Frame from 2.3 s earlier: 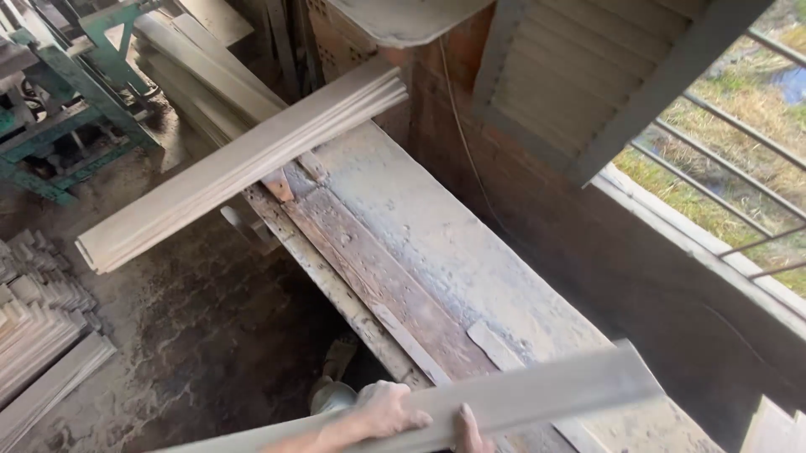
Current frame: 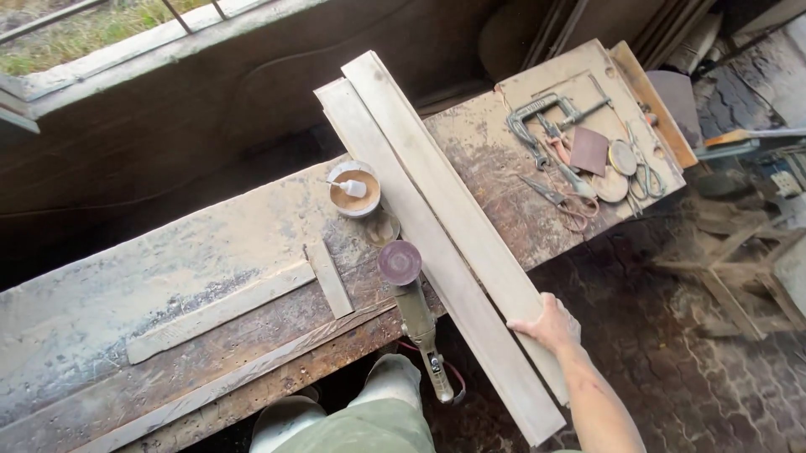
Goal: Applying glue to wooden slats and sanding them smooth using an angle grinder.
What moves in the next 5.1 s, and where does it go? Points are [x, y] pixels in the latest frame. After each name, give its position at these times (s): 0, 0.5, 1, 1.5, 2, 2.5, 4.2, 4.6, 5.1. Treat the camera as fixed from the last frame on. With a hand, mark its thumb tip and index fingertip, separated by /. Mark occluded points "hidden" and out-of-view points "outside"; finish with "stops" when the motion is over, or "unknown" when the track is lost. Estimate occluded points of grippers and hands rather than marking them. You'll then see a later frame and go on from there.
pale wooden slat: [456, 214] [475, 223] [236, 299] [115, 416] [94, 406] [83, 416] [31, 441] stops
angle grinder with sanding disc: [414, 312] [414, 312] [414, 312] [414, 312] [414, 312] [414, 312] [191, 395] outside outside
right hand: [512, 320]/[539, 302] [561, 310]/[563, 330] [439, 338]/[449, 339] [188, 378]/[197, 354] [233, 359]/[225, 345] [216, 380]/[209, 362] [175, 414]/[194, 369] outside outside

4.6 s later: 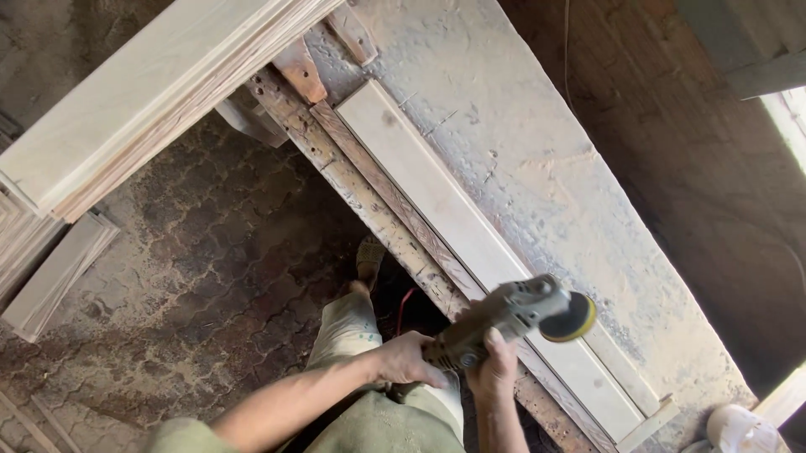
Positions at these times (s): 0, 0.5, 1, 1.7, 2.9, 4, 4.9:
angle grinder with sanding disc: [494, 323] [503, 342] outside outside stops
white plastic tub of sawdust filler: [746, 433] [746, 433] [746, 433] [746, 433] [755, 431] [565, 223] [565, 221]
small white glue bottle: [750, 435] [750, 435] [750, 435] hidden [599, 440] [367, 134] [348, 143]
left hand: [444, 388]/[441, 375] [454, 393]/[450, 366] outside/[610, 452] [742, 415]/[735, 409] [613, 450]/[597, 435] [377, 143]/[365, 144] [360, 139]/[353, 149]
right hand: [484, 333]/[486, 300] [504, 341]/[509, 329] outside outside [729, 437]/[731, 435] [547, 230]/[551, 233] [414, 160]/[415, 161]

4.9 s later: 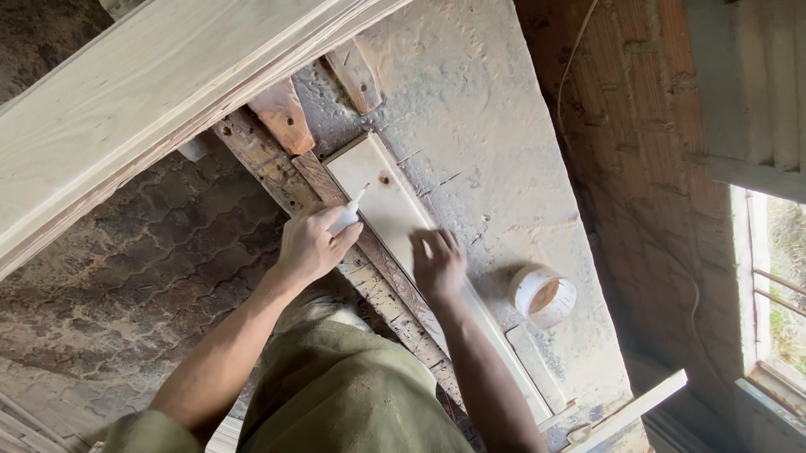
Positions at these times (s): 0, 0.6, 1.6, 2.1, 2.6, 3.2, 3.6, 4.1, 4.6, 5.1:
small white glue bottle: [344, 219] [339, 226] [450, 350] [288, 258] [352, 194] [357, 191] [354, 191] [365, 193] [410, 270] [503, 397]
left hand: [360, 219]/[348, 219] [359, 235]/[340, 232] [457, 362]/[441, 359] [307, 271]/[289, 273] [357, 209]/[337, 207] [360, 205]/[342, 203] [358, 204]/[340, 202] [363, 209]/[345, 203] [402, 284]/[397, 273] [500, 405]/[496, 393]
right hand: [412, 233]/[414, 236] [353, 218]/[385, 169] [431, 351]/[470, 332] [282, 190]/[326, 138] [382, 289]/[438, 277] [383, 287]/[441, 282] [384, 287]/[442, 281] [385, 287]/[442, 281] [419, 331]/[456, 307] [515, 416]/[546, 421]

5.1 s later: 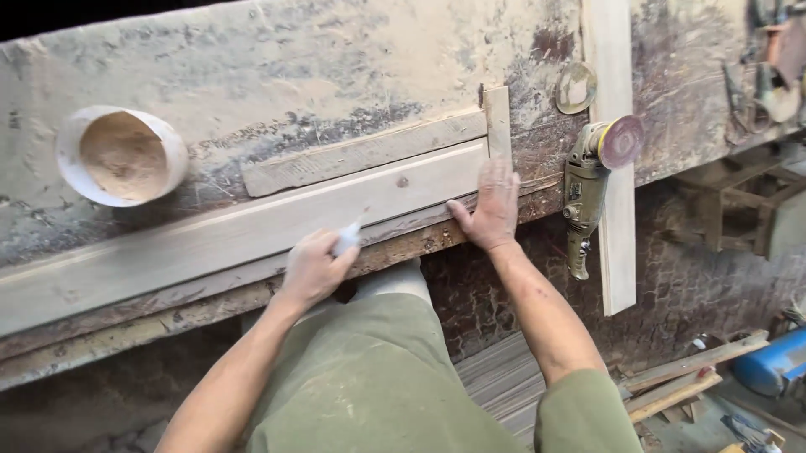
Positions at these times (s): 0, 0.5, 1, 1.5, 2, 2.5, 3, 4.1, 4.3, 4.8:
angle grinder with sanding disc: [586, 191] [586, 191] [586, 191] [586, 191] [586, 191] [581, 202] [590, 198] [416, 317] [382, 316] [415, 254]
white plastic tub of sawdust filler: [122, 156] [122, 156] [122, 156] [119, 165] [190, 130] [625, 77] [732, 76] stops
small white glue bottle: [348, 239] [387, 212] [395, 227] [583, 147] [748, 77] stops
left hand: [353, 249]/[344, 243] [399, 221]/[378, 232] [395, 239]/[382, 235] [122, 253]/[99, 246] [169, 173]/[174, 158] [630, 78]/[627, 69] [699, 91]/[699, 92] [455, 390]/[442, 368] [427, 368]/[405, 346] [423, 283]/[411, 270]
right hand: [442, 206]/[480, 160] [453, 201]/[493, 160] [409, 239]/[426, 203] [121, 224]/[103, 191] [357, 270]/[364, 244] [564, 199]/[614, 180] [580, 190]/[621, 168] [430, 359]/[421, 320] [411, 362]/[389, 318] [410, 274]/[404, 250]

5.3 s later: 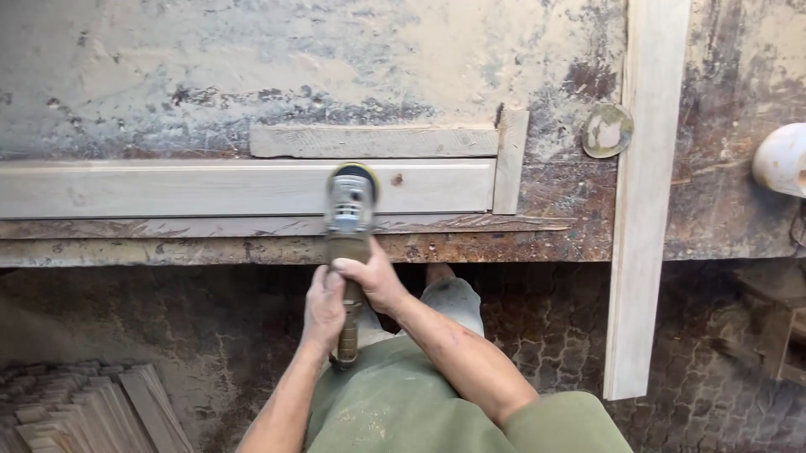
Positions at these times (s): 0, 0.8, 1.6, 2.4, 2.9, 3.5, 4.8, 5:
angle grinder with sanding disc: [348, 252] [350, 250] [417, 245] [403, 252] [425, 246] [323, 247] [416, 260] [464, 248]
left hand: [341, 273]/[345, 267] [350, 274]/[353, 263] [415, 265]/[403, 259] [396, 305]/[388, 277] [417, 265]/[406, 252] [319, 268]/[329, 260] [402, 280]/[399, 266] [452, 274]/[445, 264]
right hand: [335, 263]/[342, 240] [337, 267]/[344, 241] [405, 255]/[412, 230] [385, 276]/[391, 243] [419, 258]/[415, 254] [313, 261]/[326, 240] [399, 273]/[403, 262] [453, 278]/[444, 262]

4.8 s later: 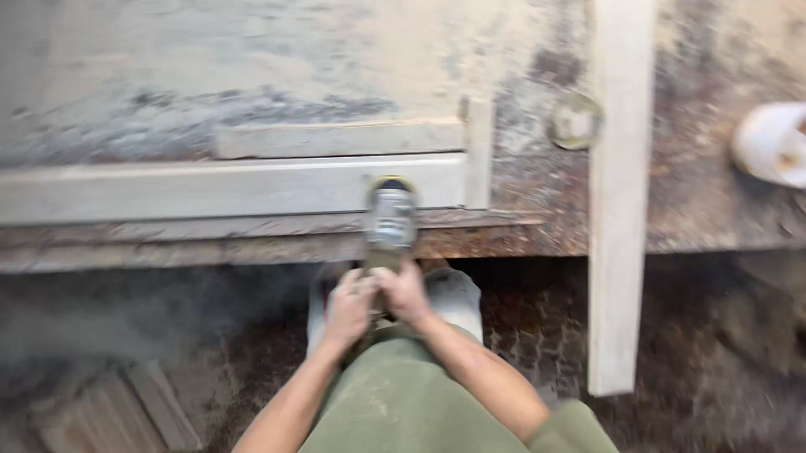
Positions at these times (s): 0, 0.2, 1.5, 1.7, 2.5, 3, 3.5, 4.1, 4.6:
angle grinder with sanding disc: [385, 258] [435, 244] outside outside outside [31, 259] [27, 262] outside [338, 244]
left hand: [368, 278]/[369, 264] [417, 271]/[413, 261] outside outside outside [19, 280]/[56, 282] [0, 285]/[47, 287] outside/[15, 297] [289, 268]/[299, 269]
right hand: [370, 270]/[376, 259] [430, 274]/[420, 258] outside outside outside outside/[27, 258] [12, 271]/[18, 269] outside [356, 256]/[362, 238]

